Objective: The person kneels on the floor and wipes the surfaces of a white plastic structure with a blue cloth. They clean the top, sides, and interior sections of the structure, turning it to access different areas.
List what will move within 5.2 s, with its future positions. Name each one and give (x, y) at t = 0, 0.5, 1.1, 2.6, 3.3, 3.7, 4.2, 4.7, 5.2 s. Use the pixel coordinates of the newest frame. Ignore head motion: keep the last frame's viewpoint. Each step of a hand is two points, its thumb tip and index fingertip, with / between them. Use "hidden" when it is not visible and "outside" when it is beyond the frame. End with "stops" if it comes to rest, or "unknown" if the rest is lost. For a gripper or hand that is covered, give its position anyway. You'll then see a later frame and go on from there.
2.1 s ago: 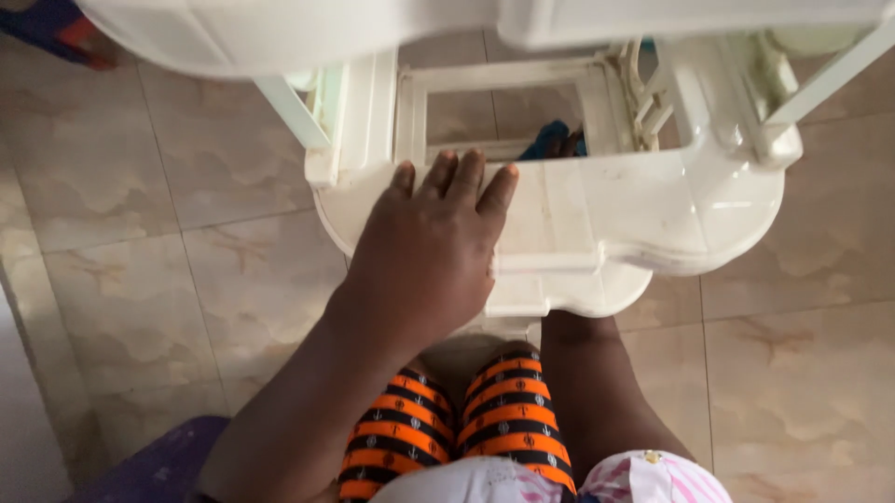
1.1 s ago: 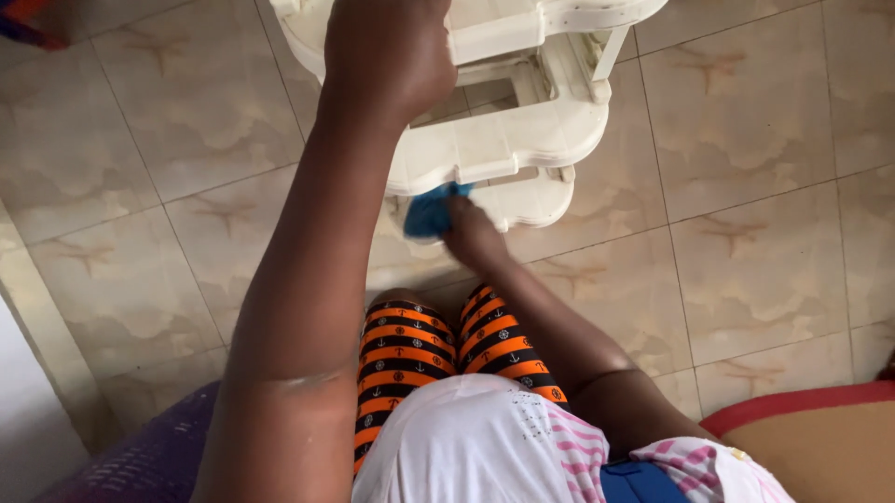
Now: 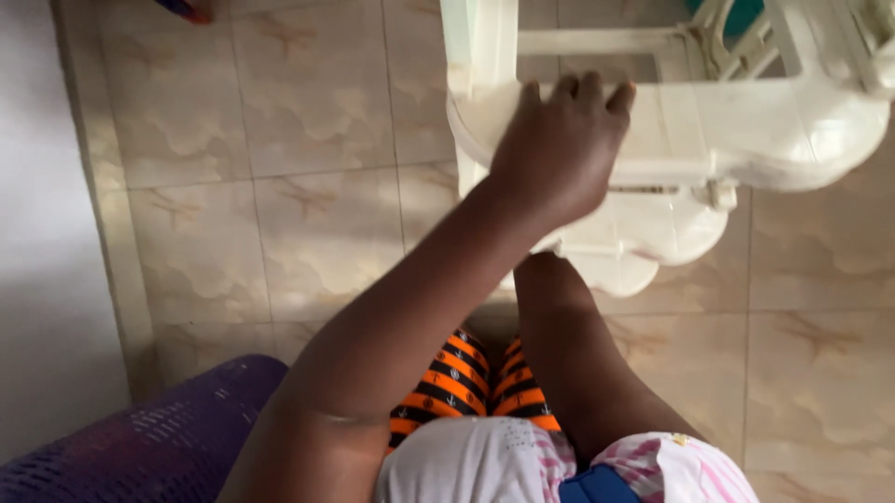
white plastic tiered rack: (650, 126) (641, 99) (649, 95) outside (636, 48) (650, 106) (655, 135) (653, 152) (682, 127)
blue cloth: hidden hidden hidden (512, 83) (493, 191) (483, 252) (664, 248) (618, 247) (594, 257)
left hand: (583, 146)/(615, 84) (583, 168)/(610, 90) (558, 160)/(587, 88) (569, 122)/(598, 45) (558, 114)/(592, 47) (567, 127)/(600, 61) (583, 141)/(621, 75) (585, 169)/(617, 105) (584, 176)/(619, 119)
right hand: (496, 168)/(499, 134) (477, 225)/(476, 192) (481, 192)/(480, 160) (493, 131)/(495, 102) (484, 171)/(483, 143) (480, 226)/(475, 198) (626, 247)/(632, 221) (598, 259)/(599, 236) (558, 264)/(548, 242)

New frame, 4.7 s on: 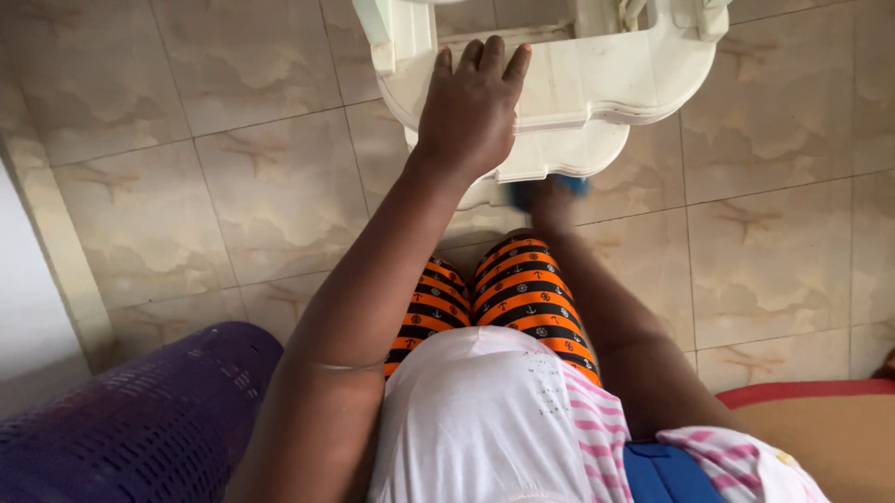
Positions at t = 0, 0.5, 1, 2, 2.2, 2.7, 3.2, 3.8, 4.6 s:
white plastic tiered rack: (545, 77) (564, 54) (640, 31) (606, 23) (606, 23) outside outside outside outside
blue cloth: (548, 189) (530, 201) (576, 237) (426, 230) (382, 185) (441, 26) (373, 19) outside (243, 178)
left hand: (502, 106)/(521, 45) (502, 112)/(524, 58) (549, 155)/(551, 142) (429, 250)/(420, 207) (361, 185)/(333, 157) (444, 46)/outside (415, 33)/outside outside (240, 214)/(136, 114)
right hand: (532, 201)/(532, 180) (499, 211)/(489, 192) (596, 235)/(582, 213) (442, 292)/(416, 230) (479, 216)/(461, 174) (495, 83)/outside (491, 162)/(500, 91) (590, 69)/(579, 47) outside

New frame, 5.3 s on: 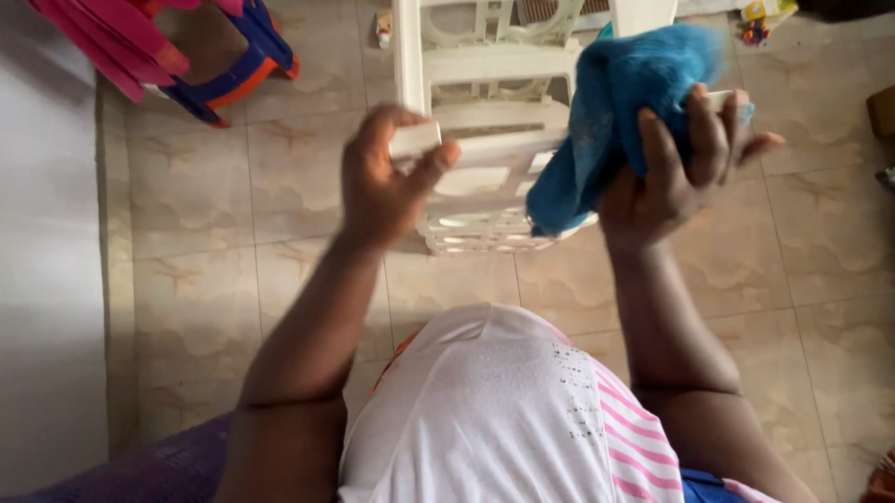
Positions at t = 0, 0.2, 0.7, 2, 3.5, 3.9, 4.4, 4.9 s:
white plastic tiered rack: (524, 112) (551, 104) (537, 84) (555, 96) (558, 98) (561, 95) (561, 93) (562, 88)
blue cloth: (626, 112) (486, 133) (584, 117) (540, 191) (583, 231) (572, 200) (574, 196) (508, 227)
left hand: (458, 145)/(431, 120) (466, 158)/(445, 138) (474, 152)/(453, 137) (472, 141)/(456, 138) (479, 144)/(470, 150) (487, 144)/(475, 150) (488, 141)/(480, 140) (490, 162)/(474, 154)
right hand: (644, 156)/(636, 125) (506, 188)/(490, 167) (565, 158)/(585, 124) (488, 212)/(485, 197) (635, 190)/(635, 159) (537, 215)/(537, 193) (532, 205)/(534, 190) (492, 230)/(485, 220)

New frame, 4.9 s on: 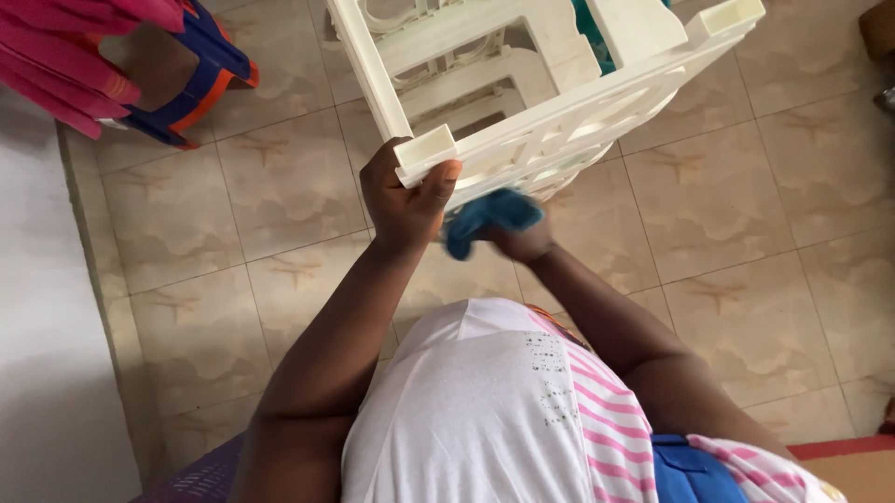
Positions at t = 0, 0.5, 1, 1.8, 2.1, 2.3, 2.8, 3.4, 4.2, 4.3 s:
white plastic tiered rack: (517, 77) (515, 82) (522, 91) stops
blue cloth: (489, 219) (537, 193) (527, 199) (501, 231) (492, 231) (481, 250) (523, 210) (494, 216) (449, 267) (467, 248)
left hand: (454, 164)/(438, 156) (465, 184)/(446, 143) (464, 183)/(431, 146) (471, 190)/(444, 161) (471, 185)/(444, 157) (472, 184)/(449, 162) (475, 191)/(454, 165) (472, 188)/(453, 166) (469, 185)/(448, 158) (470, 184)/(450, 159)
right hand: (474, 224)/(465, 215) (534, 193)/(544, 164) (517, 212)/(533, 176) (513, 223)/(516, 206) (496, 215)/(499, 195) (505, 217)/(493, 198) (507, 221)/(509, 205) (483, 249)/(482, 216) (458, 242)/(449, 205) (477, 241)/(476, 209)

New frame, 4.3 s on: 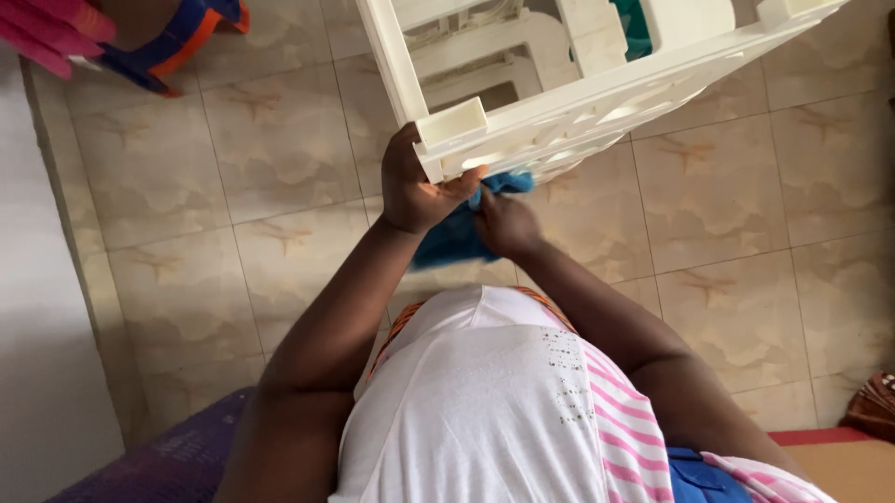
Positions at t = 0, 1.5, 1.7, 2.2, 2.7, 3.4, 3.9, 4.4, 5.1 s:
blue cloth: (468, 226) (533, 182) (525, 178) (518, 180) (498, 193) (457, 226) (478, 194) (475, 198) (473, 224)
right hand: (480, 220)/(481, 187) (520, 215)/(527, 171) (503, 213)/(506, 171) (508, 207)/(512, 168) (502, 200)/(497, 183) (455, 230)/(452, 186) (454, 213)/(456, 188) (461, 209)/(454, 189) (472, 214)/(461, 198)

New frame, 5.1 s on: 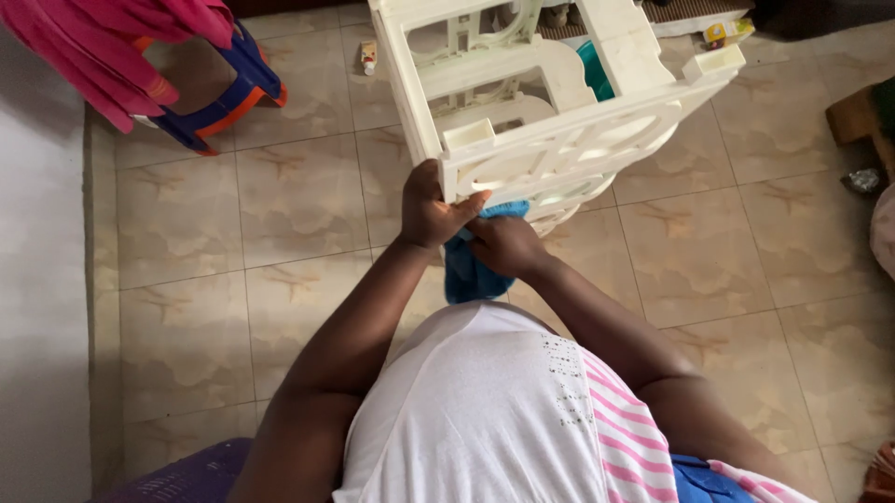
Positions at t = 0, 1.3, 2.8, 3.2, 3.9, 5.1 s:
blue cloth: (475, 254) (510, 240) (529, 244) (577, 222) (565, 221) (603, 205)
right hand: (475, 244)/(465, 231) (504, 241)/(499, 236) (570, 213)/(558, 200) (576, 205)/(573, 205) (556, 212)/(562, 196) (588, 202)/(591, 187)

